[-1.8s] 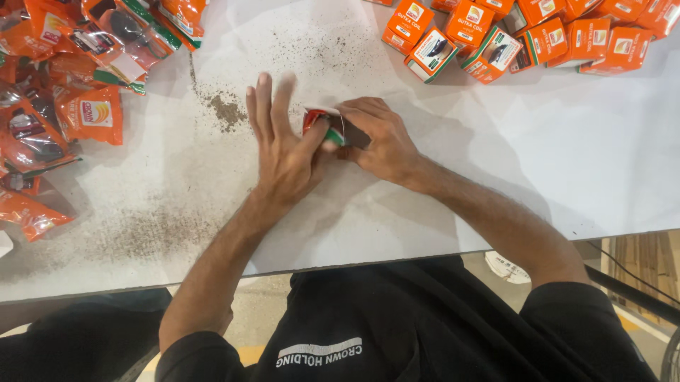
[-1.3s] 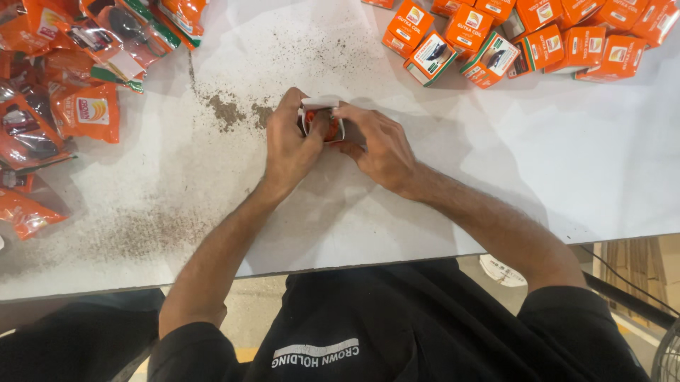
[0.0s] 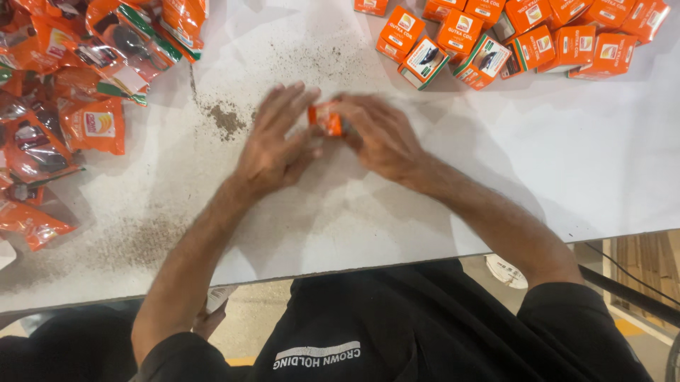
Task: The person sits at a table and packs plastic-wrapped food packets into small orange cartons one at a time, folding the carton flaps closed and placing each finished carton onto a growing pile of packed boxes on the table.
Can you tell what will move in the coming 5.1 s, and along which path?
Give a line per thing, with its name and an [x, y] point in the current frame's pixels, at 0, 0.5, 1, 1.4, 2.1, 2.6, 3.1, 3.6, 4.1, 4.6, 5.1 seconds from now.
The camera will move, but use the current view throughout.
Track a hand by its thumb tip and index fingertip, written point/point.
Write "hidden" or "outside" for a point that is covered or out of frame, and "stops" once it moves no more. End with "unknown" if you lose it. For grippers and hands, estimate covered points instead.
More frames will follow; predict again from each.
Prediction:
small orange carton: hidden hidden [327, 116] [345, 127] [332, 125] [327, 128] [318, 123] [324, 125] [327, 128] outside [487, 8]
orange and green plastic packet: [184, 23] [184, 23] [198, 13] [320, 146] [322, 130] [320, 128] hidden hidden hidden hidden hidden
left hand: [322, 151]/[319, 129] [280, 7]/outside [209, 32]/outside [316, 136]/[307, 135] [316, 135]/[314, 120] [316, 119]/[312, 118] [313, 112]/[312, 109] [314, 129]/[314, 110] [326, 147]/[319, 138] outside [257, 15]/[241, 17]
right hand: [342, 131]/[333, 104] [342, 118]/[362, 61] [329, 137]/[340, 83] [340, 144]/[334, 108] [334, 151]/[335, 108] [333, 154]/[330, 111] [333, 148]/[326, 115] [332, 148]/[335, 134] [332, 146]/[341, 119] [369, 75]/[409, 33] [330, 124]/[340, 72]

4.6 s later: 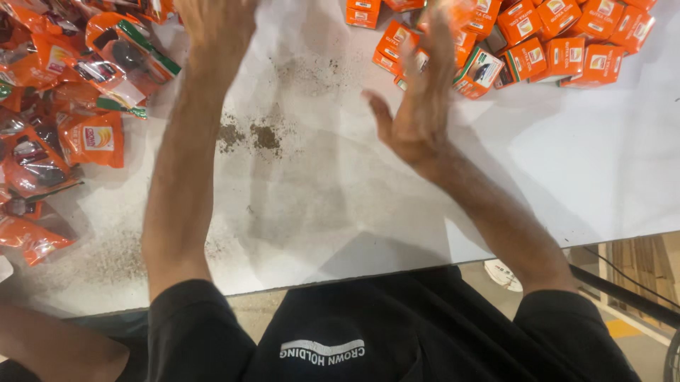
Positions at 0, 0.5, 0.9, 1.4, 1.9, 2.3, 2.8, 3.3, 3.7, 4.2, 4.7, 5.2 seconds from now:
small orange carton: [450, 11] [483, 19] stops
small orange carton: hidden hidden hidden hidden hidden hidden hidden hidden hidden hidden [341, 78] [330, 117]
orange and green plastic packet: hidden hidden [262, 69] [322, 124] [323, 124] [321, 124] hidden hidden hidden hidden hidden hidden
left hand: [238, 9]/outside [256, 29]/[239, 31] [260, 79]/[266, 64] [326, 143]/[329, 122] [325, 114]/[318, 110] [302, 128]/[324, 115] [329, 145]/[333, 125] [334, 141]/[327, 131] [322, 151]/[332, 134] [313, 144]/[316, 123] [335, 64]/[338, 48] [241, 60]/[248, 35]
right hand: [367, 87]/[406, 48] [329, 135]/[338, 84] [334, 148]/[333, 102] [332, 153]/[334, 107] [334, 148]/[341, 99] [342, 142]/[331, 117] [341, 142]/[348, 116] [338, 141]/[353, 115] [336, 142]/[345, 105] [349, 122]/[340, 94] [345, 108]/[351, 64] [330, 142]/[333, 99]

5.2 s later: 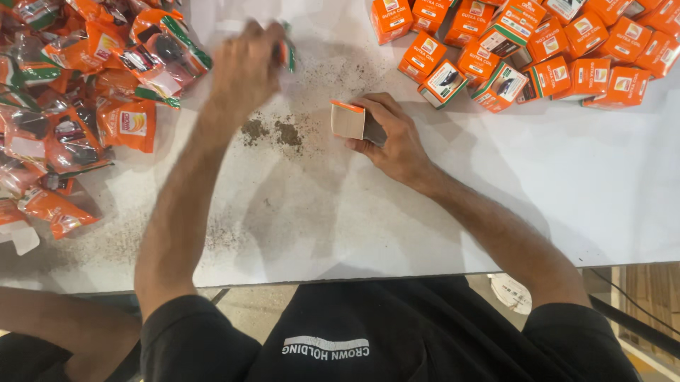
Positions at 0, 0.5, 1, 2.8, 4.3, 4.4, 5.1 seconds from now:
small orange carton: [350, 120] [361, 133] [347, 126] [428, 37] stops
small orange carton: hidden hidden hidden hidden [355, 132] [355, 133] [340, 129]
orange and green plastic packet: [283, 51] [349, 138] [347, 126] hidden hidden hidden hidden
orange and green plastic packet: [165, 55] [165, 55] [165, 55] [165, 55] [347, 130] [345, 130] [339, 132]
left hand: [269, 60]/[278, 37] [347, 145]/[349, 126] [342, 118]/[323, 92] outside [345, 138]/[345, 127] [343, 127]/[332, 110] [333, 135]/[341, 117]
right hand: [347, 144]/[354, 103] [355, 150]/[351, 111] [350, 148]/[366, 99] [352, 120]/[367, 65] [347, 152]/[349, 115] [345, 153]/[349, 113] [345, 153]/[343, 114]

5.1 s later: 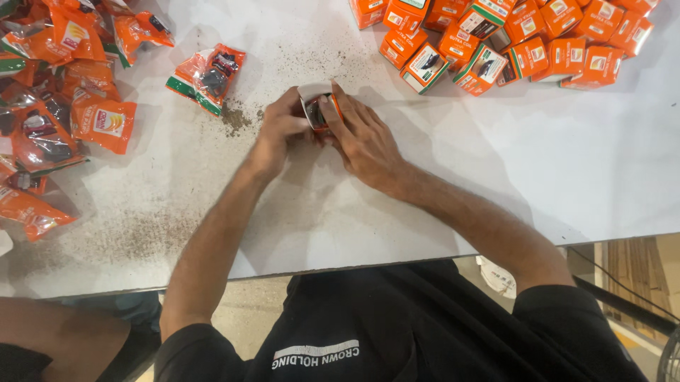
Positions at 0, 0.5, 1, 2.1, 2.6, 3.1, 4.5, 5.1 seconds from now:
small orange carton: [322, 112] [329, 116] [331, 111] [332, 118] [335, 93] hidden hidden hidden
small orange carton: hidden hidden hidden hidden hidden outside [322, 115] [319, 121]
orange and green plastic packet: [207, 79] [207, 79] [207, 79] [207, 79] [207, 79] [207, 79] [323, 113] hidden
left hand: [315, 118]/[322, 100] [322, 131]/[328, 107] [329, 128]/[324, 122] [325, 127]/[321, 124] [308, 125]/[307, 104] [256, 26]/outside [318, 107]/[314, 99] [312, 111]/[313, 110]
right hand: [328, 138]/[324, 97] [344, 132]/[343, 109] [335, 130]/[342, 100] [336, 133]/[330, 98] [345, 103]/[337, 66] [316, 96]/[333, 32] [334, 138]/[334, 99] [338, 133]/[326, 105]

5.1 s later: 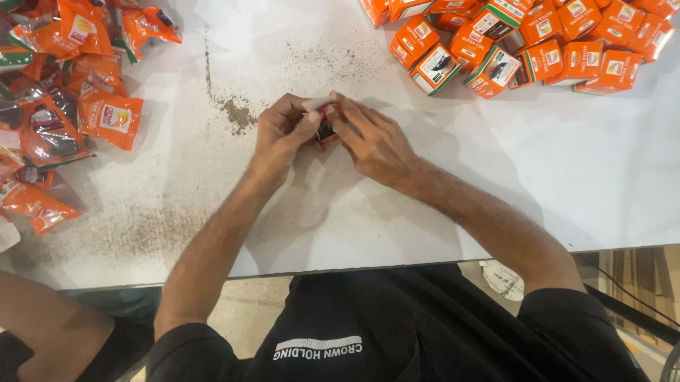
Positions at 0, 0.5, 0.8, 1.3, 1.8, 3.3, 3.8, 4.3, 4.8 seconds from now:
small orange carton: [323, 122] [335, 129] [332, 124] [334, 109] [422, 15] [391, 81] stops
orange and green plastic packet: [149, 29] [149, 29] [149, 29] [149, 29] [149, 29] [310, 117] [304, 119] hidden hidden
left hand: [317, 112]/[318, 111] [340, 152]/[335, 122] [329, 134]/[325, 127] [326, 131]/[317, 106] [250, 7]/outside [308, 115]/[291, 94] [293, 116]/[301, 109] [315, 137]/[314, 122] [317, 137]/[311, 128]
right hand: [343, 135]/[331, 107] [345, 139]/[347, 105] [343, 141]/[345, 97] [344, 110]/[339, 77] [309, 86]/[340, 13] [322, 145]/[324, 96] [328, 139]/[314, 107] [334, 136]/[333, 108] [326, 137]/[329, 109]

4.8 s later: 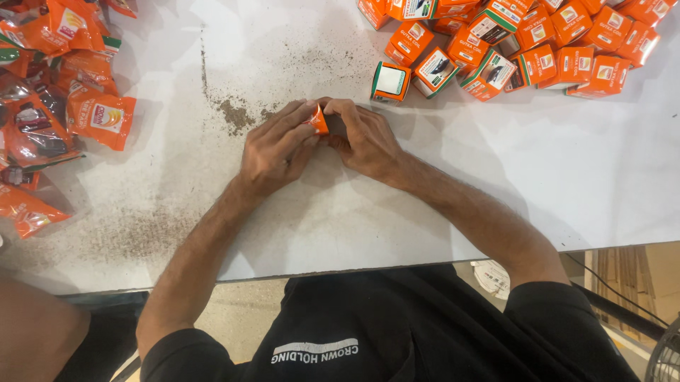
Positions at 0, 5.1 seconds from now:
left hand: [316, 138]/[310, 129] [87, 32]/outside
right hand: [325, 138]/[329, 110] [175, 5]/outside

